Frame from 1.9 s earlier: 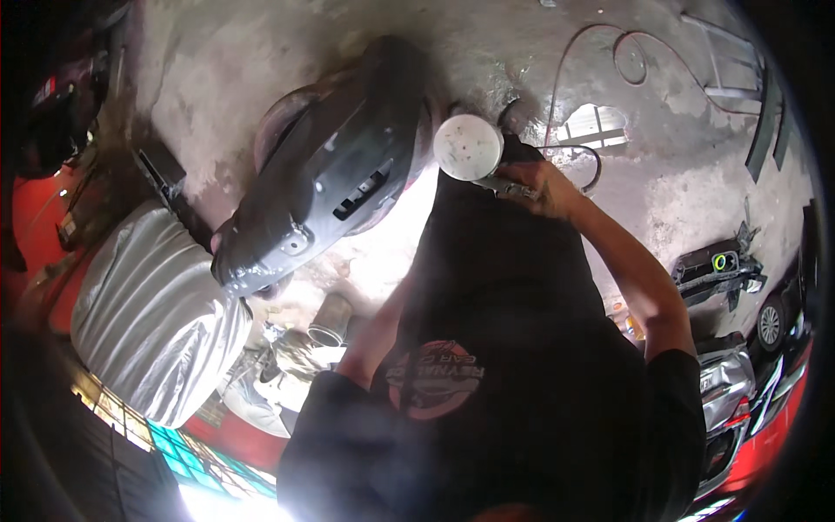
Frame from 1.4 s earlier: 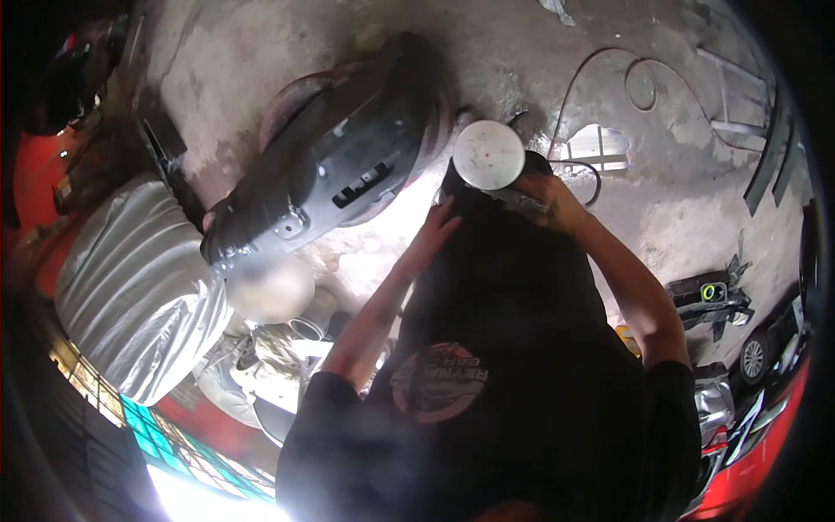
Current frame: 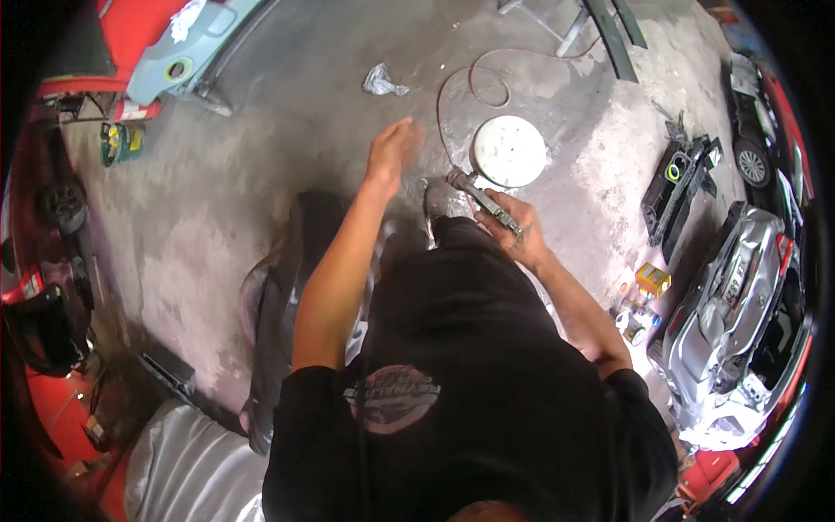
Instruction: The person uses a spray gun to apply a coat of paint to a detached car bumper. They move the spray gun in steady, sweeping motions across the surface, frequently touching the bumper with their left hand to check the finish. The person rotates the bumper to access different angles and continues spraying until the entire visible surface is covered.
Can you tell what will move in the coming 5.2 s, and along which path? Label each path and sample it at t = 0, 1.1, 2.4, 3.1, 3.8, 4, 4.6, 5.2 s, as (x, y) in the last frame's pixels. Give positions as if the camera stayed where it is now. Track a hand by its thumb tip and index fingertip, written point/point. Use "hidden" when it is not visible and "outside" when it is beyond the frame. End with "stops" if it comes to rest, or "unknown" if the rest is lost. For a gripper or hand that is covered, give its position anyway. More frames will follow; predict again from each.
spray gun with white-lidded metal paint cup: (496, 172) (504, 180) (504, 185) (491, 184) (529, 181) (531, 194) (512, 201) (513, 201)
left hand: (401, 122)/(411, 121) (453, 170)/(470, 192) (456, 179)/(471, 186) (464, 176)/(472, 188) (432, 155)/(467, 175) (411, 147)/(439, 155) (386, 122)/(441, 129) (420, 184)/(414, 170)
right hand: (480, 218)/(483, 193) (476, 230)/(481, 208) (481, 238)/(484, 224) (471, 241)/(477, 216) (494, 238)/(495, 226) (496, 249)/(501, 234) (484, 260)/(488, 236) (490, 249)/(496, 230)

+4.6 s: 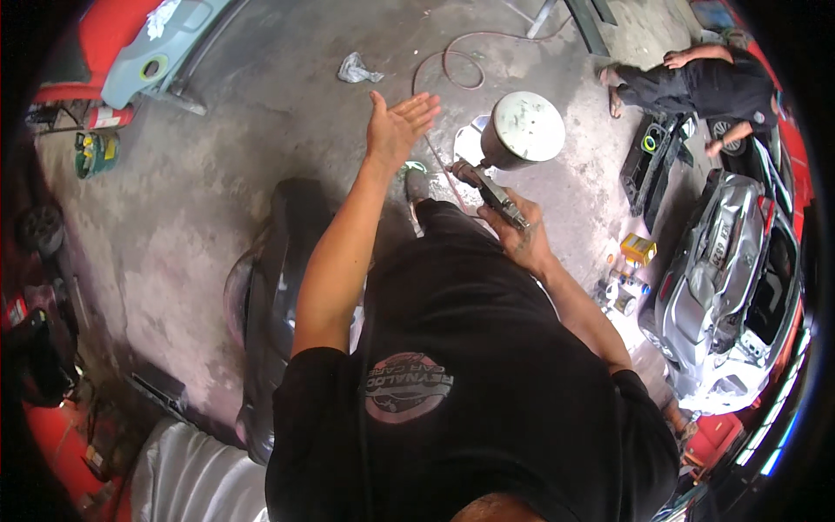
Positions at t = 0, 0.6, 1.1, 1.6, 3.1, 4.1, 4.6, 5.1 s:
spray gun with white-lidded metal paint cup: (506, 154) (506, 157) (486, 164) (475, 167) (455, 189) (463, 233) (468, 291) (480, 315)
left hand: (372, 90)/(426, 96) (407, 153)/(399, 142) (405, 296)/(401, 284) (433, 274)/(420, 267) (435, 279)/(426, 268) (425, 302)/(430, 283) (393, 351)/(400, 326) (381, 305)/(418, 290)
right hand: (483, 215)/(484, 192) (488, 206)/(491, 187) (490, 210)/(487, 188) (495, 202)/(485, 183) (488, 217)/(470, 205) (488, 269)/(478, 252) (478, 329)/(477, 313) (481, 352)/(480, 327)

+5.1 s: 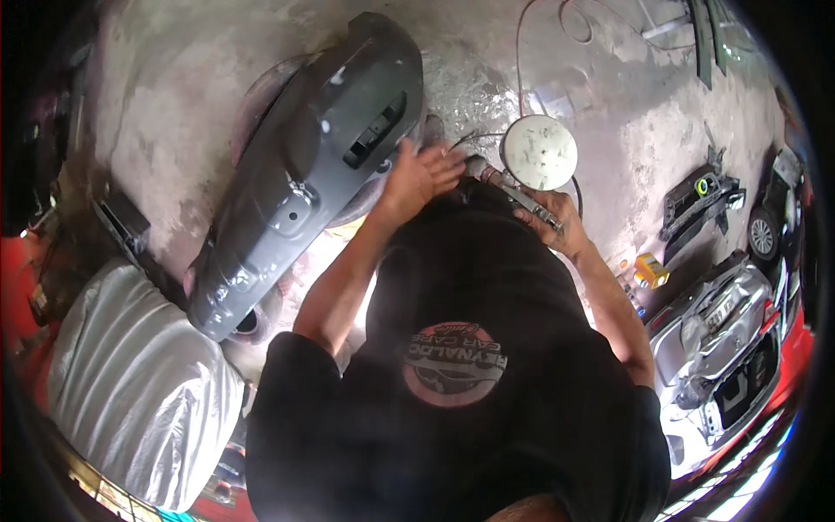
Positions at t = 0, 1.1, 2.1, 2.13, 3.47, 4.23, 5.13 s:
spray gun with white-lidded metal paint cup: (527, 171) (501, 164) (480, 139) (482, 138) (482, 137) (484, 121) (494, 137)
left hand: (408, 140)/(450, 148) (403, 77)/(399, 47) (414, 124)/(422, 104) (410, 104)/(417, 85) (404, 97)/(407, 80) (401, 122)/(411, 101) (398, 136)/(408, 110)
right hand: (516, 213)/(519, 189) (493, 198)/(492, 178) (490, 178)/(490, 156) (491, 176)/(490, 154) (493, 177)/(492, 155) (497, 161)/(494, 142) (503, 184)/(501, 162)

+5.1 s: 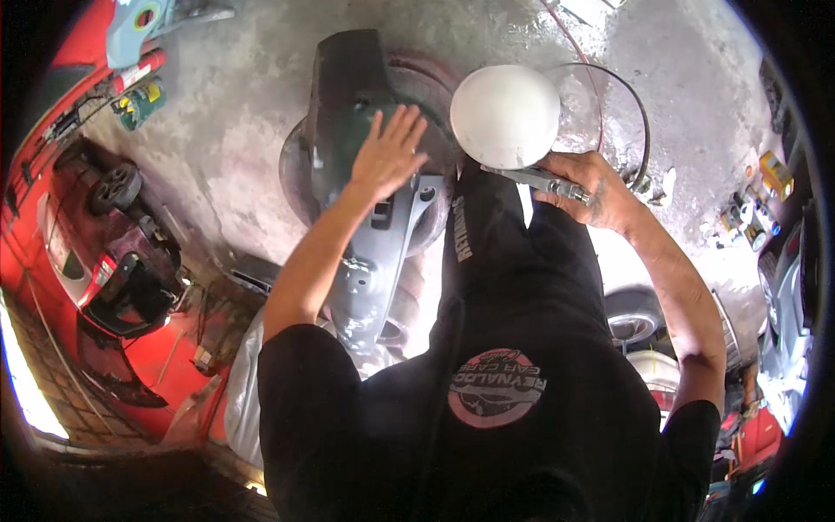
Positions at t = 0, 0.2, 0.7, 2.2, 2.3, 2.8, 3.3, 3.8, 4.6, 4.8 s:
spray gun with white-lidded metal paint cup: (510, 138) (506, 137) (487, 138) (471, 111) (479, 111) (491, 102) (499, 124) (495, 127) (490, 126) (501, 139)
left hand: (425, 158)/(422, 123) (421, 126)/(413, 93) (435, 133)/(436, 103) (394, 172)/(364, 148) (392, 152)/(360, 126) (417, 100)/(404, 72) (437, 165)/(435, 139) (433, 203)/(437, 173) (444, 182)/(443, 157) (461, 230)/(463, 219)
right hand: (542, 200)/(533, 167) (538, 198)/(530, 165) (521, 198)/(513, 166) (509, 181)/(507, 147) (514, 180)/(513, 146) (519, 175)/(517, 145) (527, 188)/(525, 157) (526, 190)/(520, 158) (523, 188)/(519, 156) (530, 198)/(524, 169)

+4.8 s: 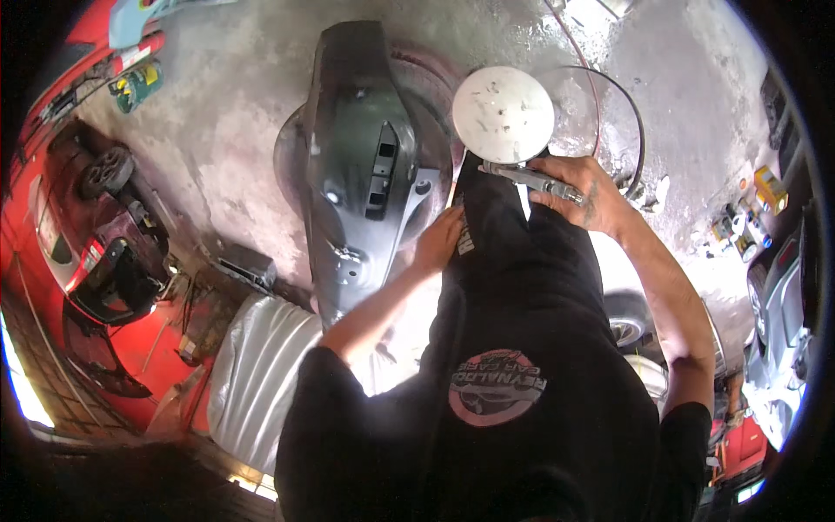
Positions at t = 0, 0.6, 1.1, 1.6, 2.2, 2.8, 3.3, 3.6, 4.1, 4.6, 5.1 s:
spray gun with white-lidded metal paint cup: (508, 137) (501, 130) (510, 128) (622, 163) (699, 206) (711, 188) (735, 159) (732, 146) (738, 126) (741, 157) (626, 151)
left hand: (457, 226)/(459, 215) (485, 211)/(476, 185) (462, 170)/(462, 159) (490, 78)/(531, 88) (634, 167)/(642, 185) (634, 228)/(640, 222) (649, 244)/(657, 233) (652, 252)/(660, 235) (661, 243)/(672, 221) (646, 171)/(655, 173) (491, 59)/(517, 63)
right hand: (533, 197)/(529, 168) (526, 194)/(522, 166) (529, 193)/(525, 163) (582, 225)/(594, 194) (634, 239)/(650, 212) (658, 234)/(666, 216) (677, 218)/(680, 210) (672, 218)/(675, 203) (673, 206)/(678, 185) (674, 211)/(674, 200) (603, 238)/(610, 205)

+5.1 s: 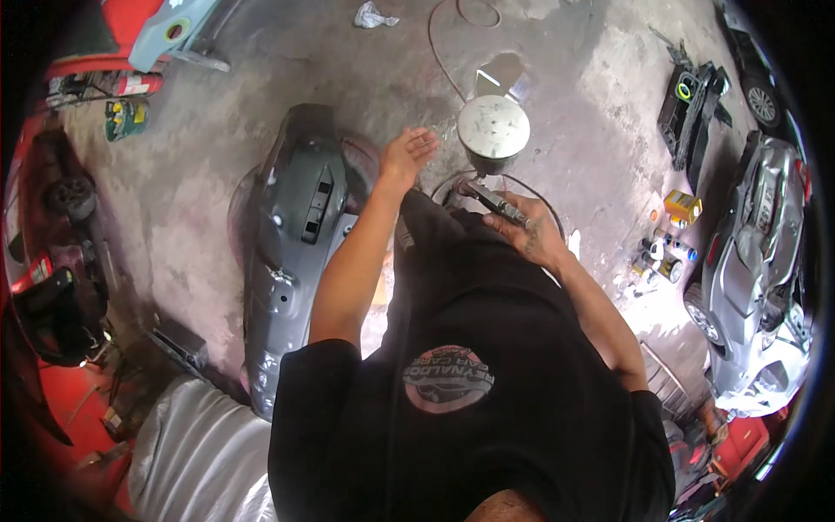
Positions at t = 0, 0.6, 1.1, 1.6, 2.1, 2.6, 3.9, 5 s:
spray gun with white-lidded metal paint cup: (491, 153) (507, 153) (523, 152) (481, 169) (486, 172) (457, 177) (360, 181) (368, 200)
left hand: (405, 127)/(424, 132) (387, 110)/(439, 117) (390, 100)/(430, 93) (411, 162)/(418, 167) (407, 241)/(406, 240) (412, 240)/(402, 231) (325, 232)/(321, 229) (324, 264)/(322, 253)
right hand: (487, 218)/(491, 200) (499, 222)/(502, 196) (516, 227)/(516, 199) (510, 241)/(508, 214) (513, 244)/(508, 214) (486, 236)/(479, 212) (391, 219)/(390, 212) (404, 231)/(403, 224)

